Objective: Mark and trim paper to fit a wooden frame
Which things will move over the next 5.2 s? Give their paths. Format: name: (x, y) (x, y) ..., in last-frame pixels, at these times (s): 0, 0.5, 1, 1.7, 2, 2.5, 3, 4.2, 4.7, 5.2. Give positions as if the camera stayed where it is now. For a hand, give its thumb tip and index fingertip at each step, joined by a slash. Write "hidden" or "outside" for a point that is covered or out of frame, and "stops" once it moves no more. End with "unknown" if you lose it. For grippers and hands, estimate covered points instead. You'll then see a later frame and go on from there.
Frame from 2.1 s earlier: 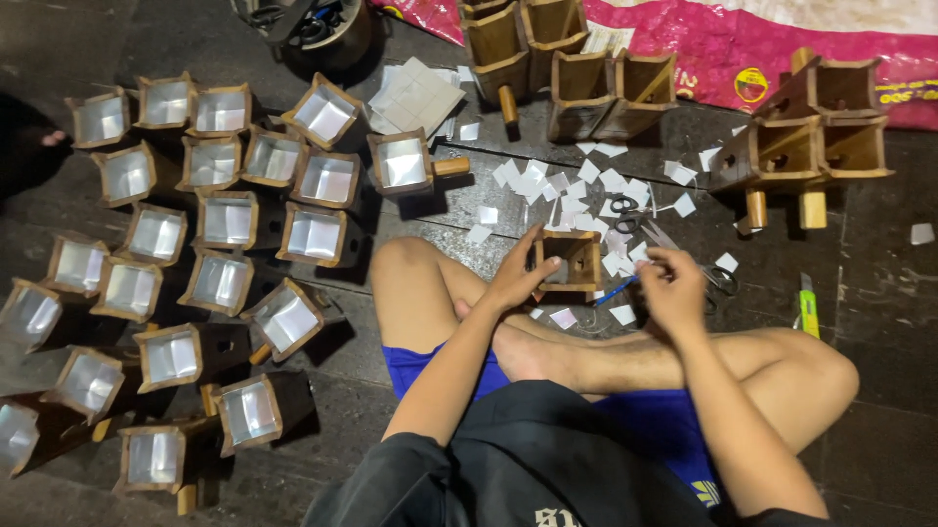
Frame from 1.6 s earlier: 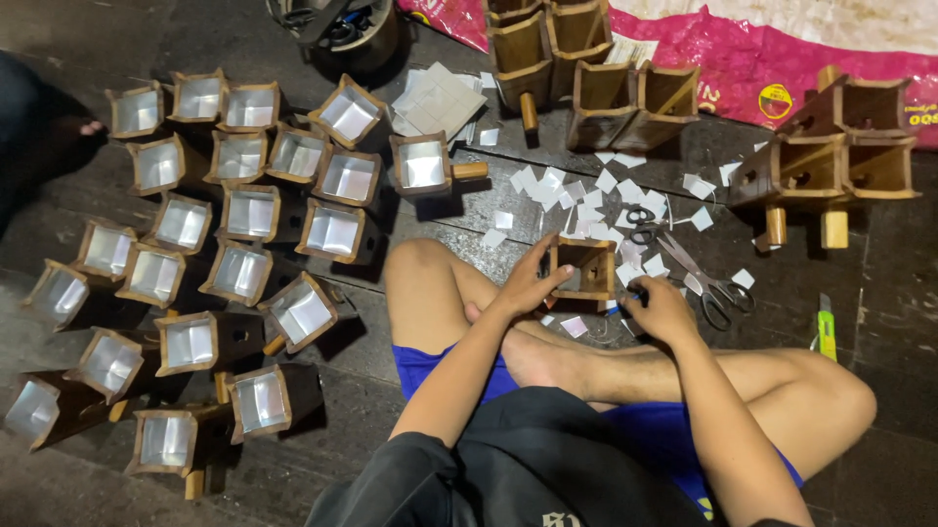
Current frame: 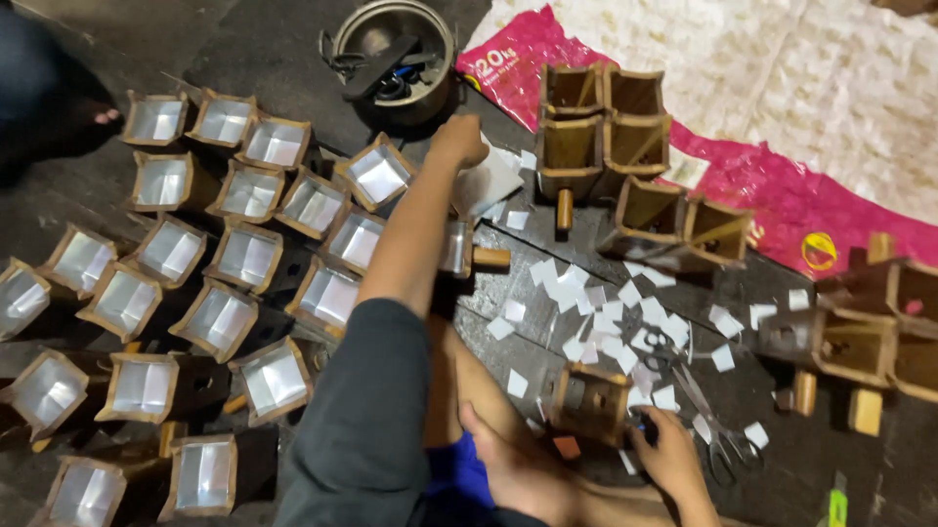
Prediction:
square silver paper sheet with grid lines: (491, 176) (485, 172) (478, 172) (467, 145) (487, 146) (571, 424) (568, 437) (586, 435) stops
blue pen: (639, 423) (641, 421) (638, 422) (637, 420) (638, 413) (641, 418) (622, 438) hidden hidden (668, 419)
left hand: (477, 148)/(476, 133) (470, 180)/(454, 129) (463, 166)/(447, 115) (456, 126)/(449, 124) (467, 163)/(456, 142) (541, 395)/(540, 335) (553, 388)/(540, 337) (556, 382)/(549, 352) (564, 386)/(553, 353) (569, 392)/(555, 356)
right hand: (631, 427)/(634, 408) (632, 427)/(635, 405) (631, 425)/(631, 405) (632, 425)/(632, 403) (626, 418)/(632, 404) (634, 420)/(637, 405) (641, 439)/(628, 427) unknown

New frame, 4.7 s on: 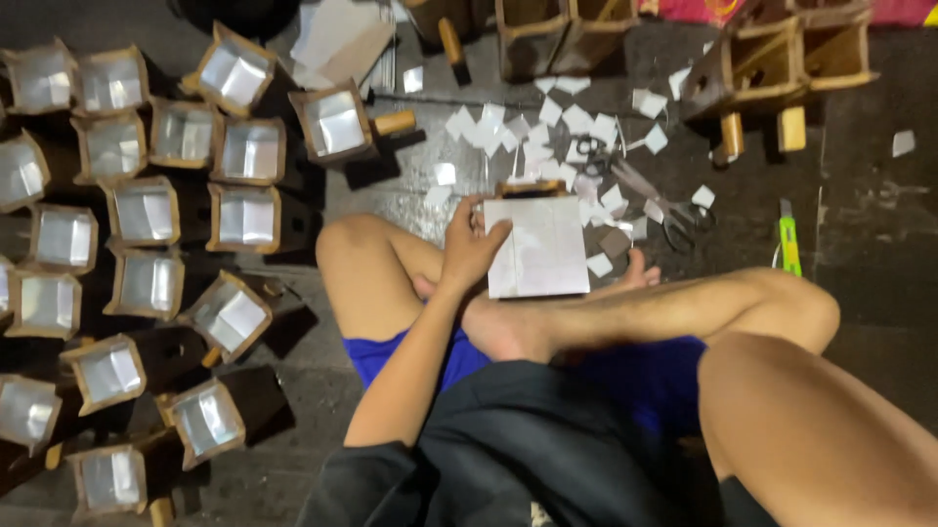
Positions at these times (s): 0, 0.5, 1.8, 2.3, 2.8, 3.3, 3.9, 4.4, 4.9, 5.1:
square silver paper sheet with grid lines: (536, 247) (539, 244) (540, 267) stops
blue pen: hidden (609, 204) (793, 420) (820, 226) (624, 218) (614, 196) (640, 219) (597, 220) (587, 215) (585, 216)
left hand: (508, 217)/(490, 193) (513, 219)/(492, 193) (513, 234)/(498, 217) (503, 226)/(497, 234) (504, 228)/(497, 226) (502, 228)/(495, 217) stops

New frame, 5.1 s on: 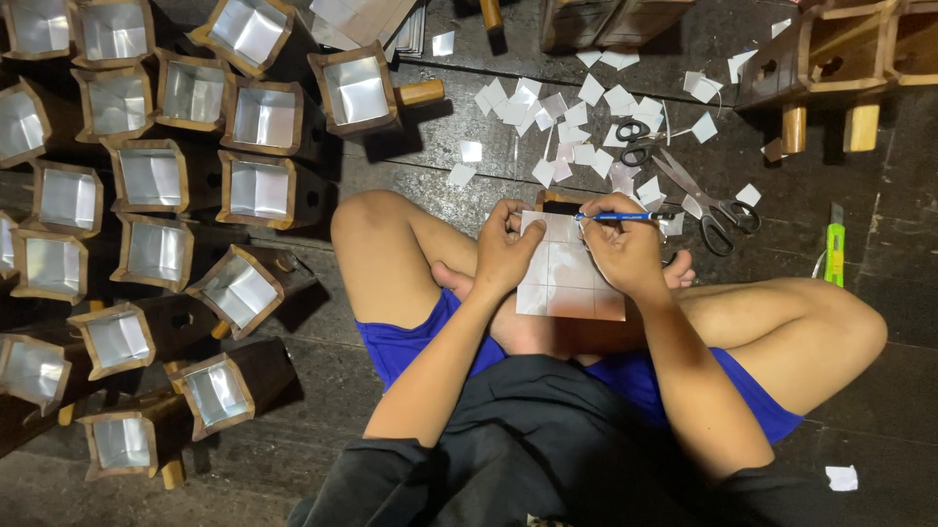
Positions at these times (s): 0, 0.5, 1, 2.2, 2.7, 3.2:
blue pen: (624, 217) (622, 211) (680, 231) (657, 233) stops
right hand: (586, 221)/(589, 214) (588, 221)/(589, 213) (630, 219)/(644, 219) (616, 226)/(624, 227) stops

